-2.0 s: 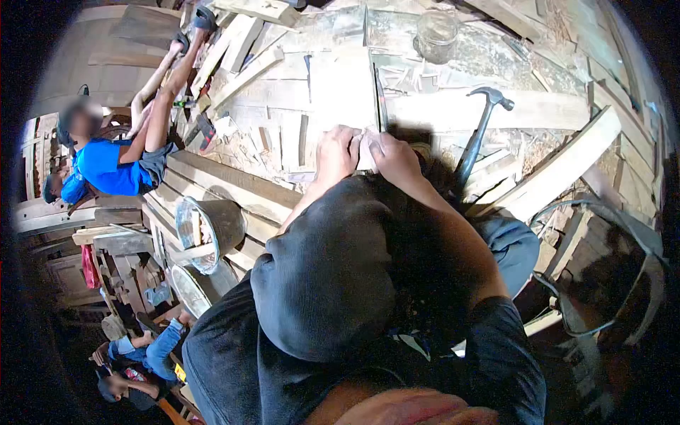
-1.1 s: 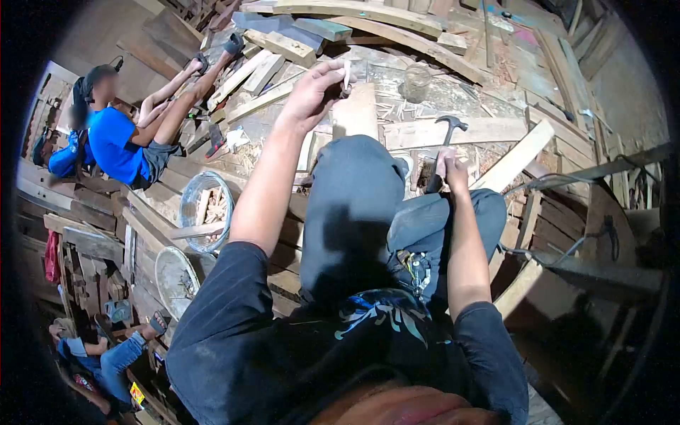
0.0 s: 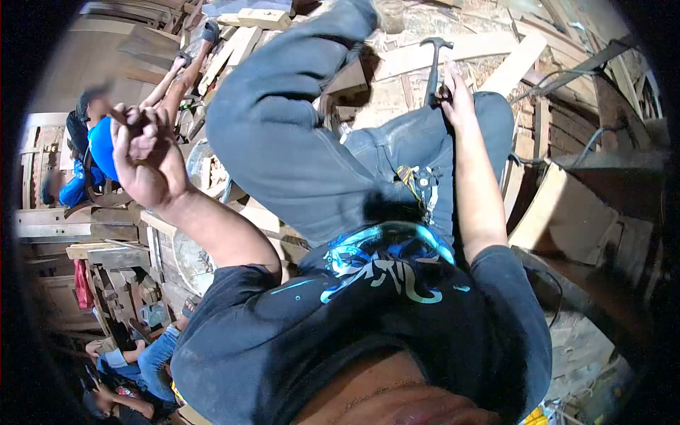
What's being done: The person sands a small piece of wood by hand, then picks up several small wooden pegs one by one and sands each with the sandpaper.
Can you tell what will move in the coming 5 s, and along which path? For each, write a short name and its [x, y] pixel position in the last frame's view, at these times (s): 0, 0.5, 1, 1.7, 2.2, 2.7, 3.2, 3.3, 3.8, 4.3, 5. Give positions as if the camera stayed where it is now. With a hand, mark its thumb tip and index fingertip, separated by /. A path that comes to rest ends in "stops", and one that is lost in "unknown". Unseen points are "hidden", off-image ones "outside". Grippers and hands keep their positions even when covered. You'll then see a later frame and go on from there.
small wooden peg: [117, 115] [131, 71] [143, 83] [252, 48] [319, 55] hidden hidden hidden hidden hidden hidden
pinkish piece of sandpaper: [448, 79] [444, 75] [449, 77] [343, 65] [327, 59] stops
left hand: [119, 139]/[121, 107] [128, 102]/[137, 67] [136, 101]/[143, 76] [250, 53]/[252, 49] [315, 59]/[315, 56] [319, 60]/[320, 56] stops
right hand: [452, 71]/[442, 69] [448, 70]/[440, 68] [445, 74]/[436, 74] [340, 64]/[345, 60] [330, 71]/[328, 55] [331, 79]/[328, 61] stops

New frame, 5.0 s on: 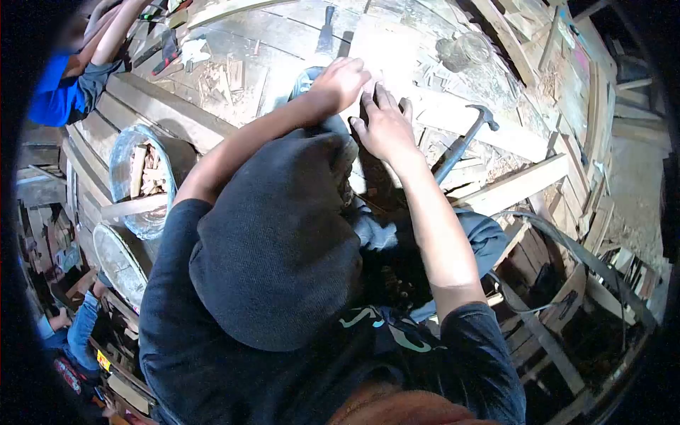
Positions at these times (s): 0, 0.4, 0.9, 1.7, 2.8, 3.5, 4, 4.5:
left hand: [358, 81]/[366, 75] [358, 80]/[366, 73] [354, 84]/[363, 76] [357, 79]/[364, 72] [354, 81]/[359, 77] [439, 20]/[441, 7] [368, 100]/[374, 88] [366, 122]/[384, 101]
right hand: [356, 119]/[369, 90] [355, 117]/[369, 89] [357, 119]/[370, 91] [356, 119]/[367, 92] [359, 121]/[369, 96] [418, 192]/[422, 172] [344, 232]/[353, 198] [330, 250]/[342, 210]

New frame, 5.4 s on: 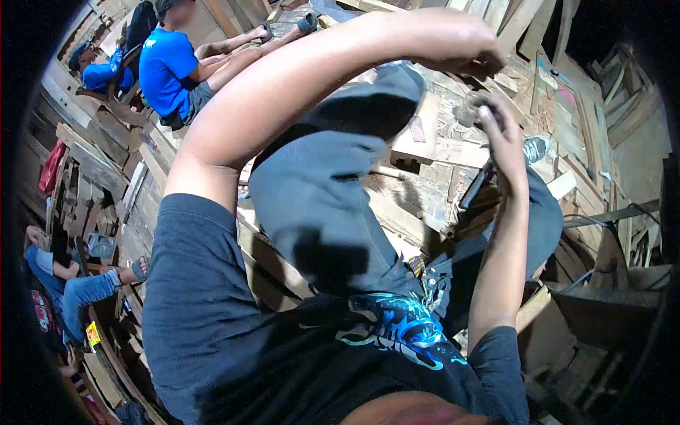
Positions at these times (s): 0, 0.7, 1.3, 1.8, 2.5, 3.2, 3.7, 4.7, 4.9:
small wooden peg: [475, 83] [446, 80] [411, 112] hidden hidden hidden [418, 120] hidden hidden
left hand: [483, 73]/[485, 67] [448, 79]/[449, 74] [411, 112]/[412, 111] [419, 119]/[418, 117] stops
right hand: [480, 111]/[477, 99] [448, 91]/[451, 86] [432, 126]/[442, 120] [421, 129]/[443, 130] [420, 130]/[437, 132] stops

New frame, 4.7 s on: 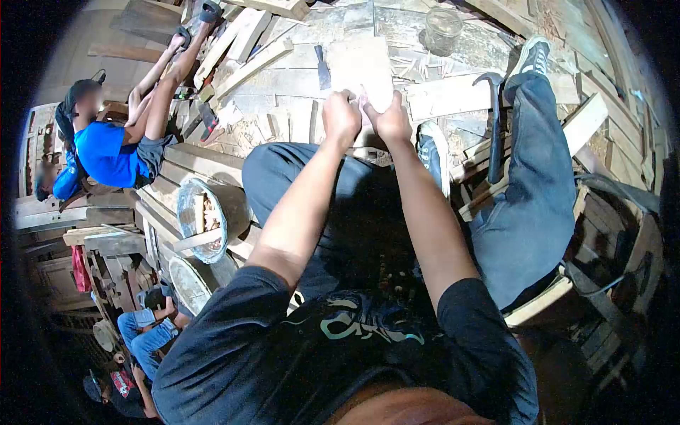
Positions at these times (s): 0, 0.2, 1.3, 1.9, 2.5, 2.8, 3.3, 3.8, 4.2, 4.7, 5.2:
small wooden peg: hidden hidden hidden hidden hidden hidden hidden [353, 95] [354, 93] [346, 90] [336, 87]
left hand: [352, 99]/[351, 96] [354, 93]/[352, 91] [356, 95]/[351, 92] [354, 96]/[349, 94] [355, 86]/[351, 84] [354, 86]/[350, 83] [350, 92]/[346, 88] [354, 97]/[351, 92] [353, 92]/[350, 89] [350, 97]/[346, 94] [345, 85]/[343, 80]
right hand: [364, 105]/[398, 89] [362, 107]/[397, 92] [248, 147]/[243, 140] [276, 122]/[271, 113] [398, 25]/[328, 34] [346, 45]/[292, 64] [340, 93]/[347, 75] [367, 106]/[388, 91] stops

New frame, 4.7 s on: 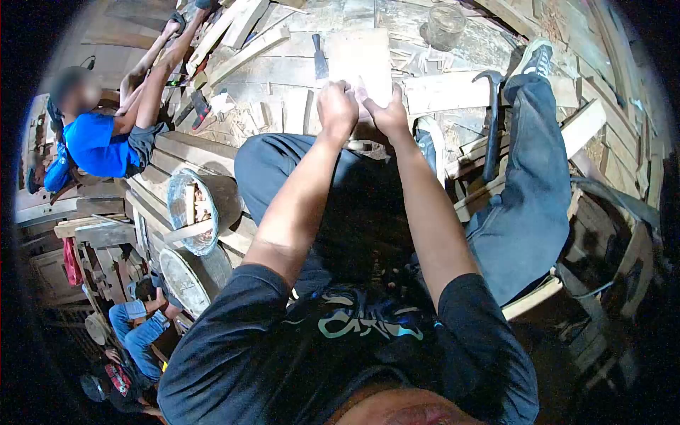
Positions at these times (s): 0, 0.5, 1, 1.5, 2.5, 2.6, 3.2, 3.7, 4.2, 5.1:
small wooden peg: [345, 82] [336, 78] [323, 74] [310, 100] [344, 149] [345, 148] [284, 80] [294, 76] [330, 77] hidden
left hand: [348, 89]/[345, 85] [343, 76]/[342, 71] [306, 78]/[306, 66] [296, 107]/[295, 93] [331, 153]/[339, 138] [328, 152]/[336, 138] [284, 81]/[292, 78] [298, 78]/[301, 72] [331, 78]/[332, 71] [338, 91]/[346, 83]
right hand: [364, 99]/[393, 81] [365, 99]/[391, 82] [338, 67]/[340, 64] [345, 109]/[348, 97] [354, 160]/[357, 151] [363, 153]/[366, 144] [316, 120]/[321, 108] [331, 101]/[332, 94] [380, 39]/[379, 31] [379, 47]/[378, 37]

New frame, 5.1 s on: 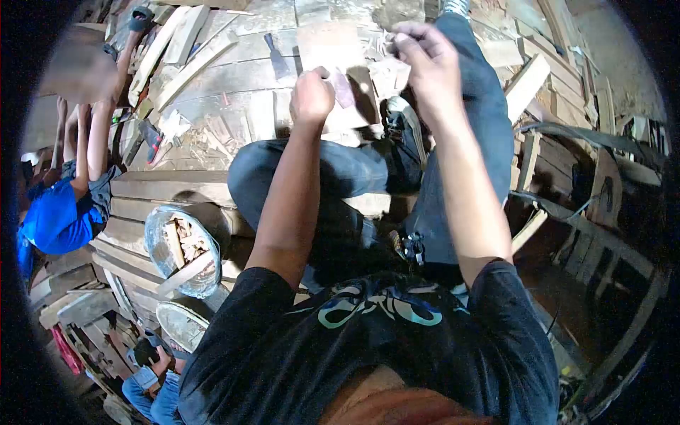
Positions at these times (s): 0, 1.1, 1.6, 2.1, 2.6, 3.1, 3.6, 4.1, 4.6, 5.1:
right hand: [397, 37]/[394, 28] [343, 120]/[340, 90] [345, 119]/[339, 90] [345, 121]/[338, 89] stops

